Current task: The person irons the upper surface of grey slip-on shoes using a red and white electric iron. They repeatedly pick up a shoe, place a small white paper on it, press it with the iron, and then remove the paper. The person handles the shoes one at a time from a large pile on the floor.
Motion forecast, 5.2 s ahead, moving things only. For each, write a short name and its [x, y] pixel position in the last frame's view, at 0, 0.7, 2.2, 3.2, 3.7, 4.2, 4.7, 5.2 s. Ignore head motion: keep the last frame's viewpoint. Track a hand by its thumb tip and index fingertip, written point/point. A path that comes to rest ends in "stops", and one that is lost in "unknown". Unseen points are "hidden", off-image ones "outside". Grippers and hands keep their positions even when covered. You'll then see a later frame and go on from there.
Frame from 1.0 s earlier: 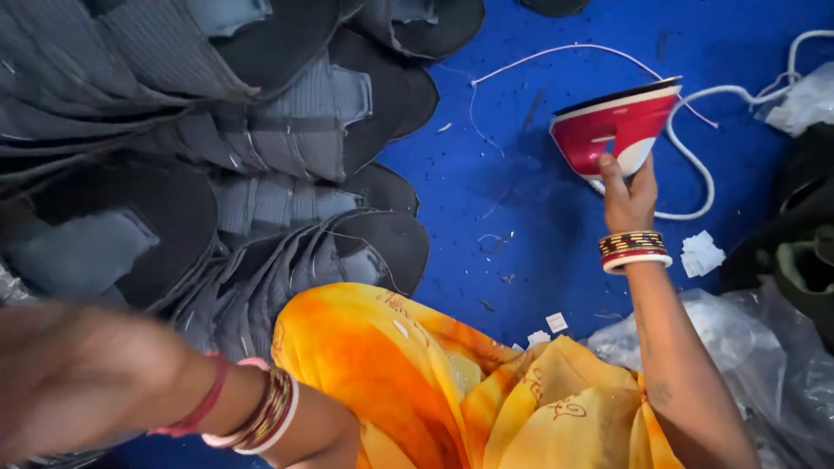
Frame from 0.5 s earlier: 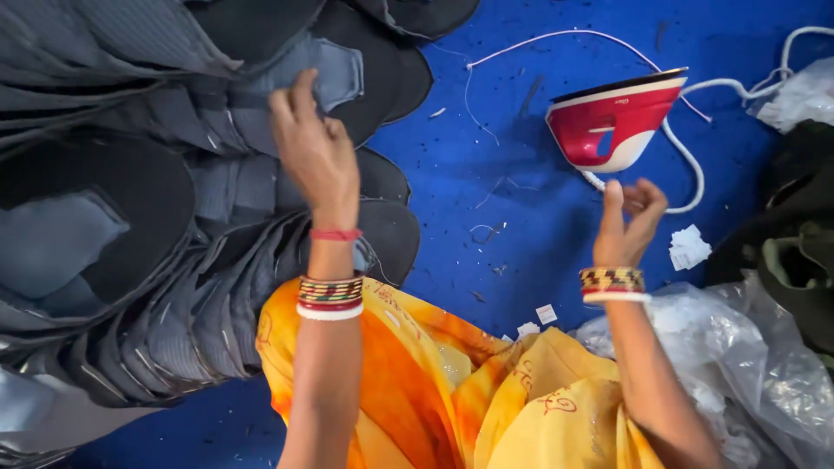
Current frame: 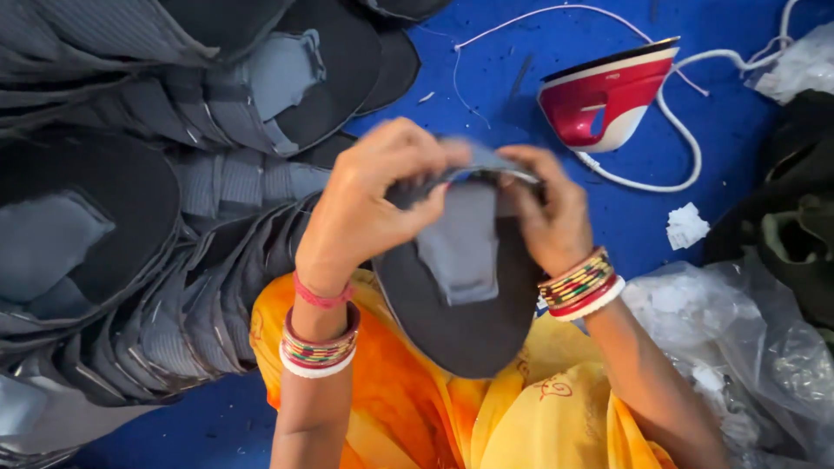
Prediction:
red and white electric iron: [606, 99] [606, 99] [606, 99] [567, 198] [547, 195] [534, 192] [541, 200] [593, 128]
small white paper label: [543, 304] [543, 304] [525, 201] hidden hidden hidden hidden hidden
left hand: [438, 191]/[449, 149] [472, 262]/[464, 188] [503, 255]/[523, 200] [505, 255]/[521, 204] [486, 254]/[489, 241] [486, 253]/[486, 230] [496, 246]/[470, 186] [221, 188]/[191, 123]
right hand: [510, 190]/[515, 151] [474, 286]/[455, 253] [541, 197]/[545, 193] [528, 195]/[573, 195] [521, 186]/[556, 180] [507, 180]/[545, 177] [514, 183]/[553, 182] [583, 151]/[595, 129]

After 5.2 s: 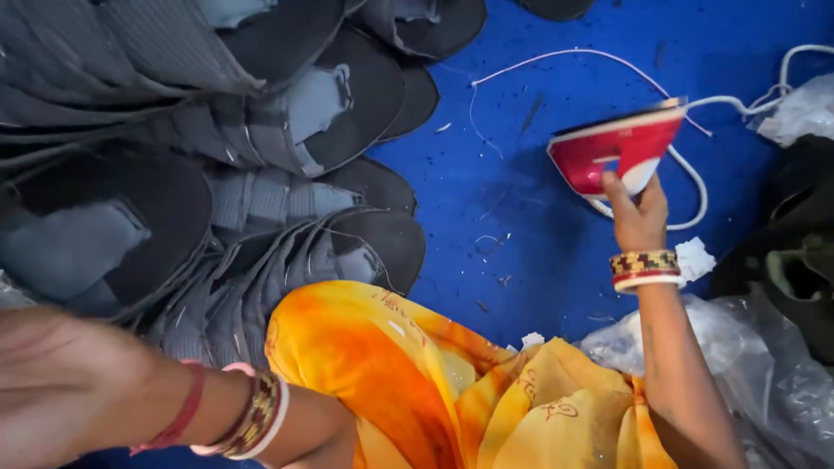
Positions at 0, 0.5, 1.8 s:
red and white electric iron: [618, 150] [620, 162] [607, 169]
left hand: [261, 184]/[239, 121] [402, 206]/[406, 202] [329, 398]/[312, 380]
right hand: [606, 173]/[618, 152] [610, 187]/[628, 174] [530, 436]/[542, 393]

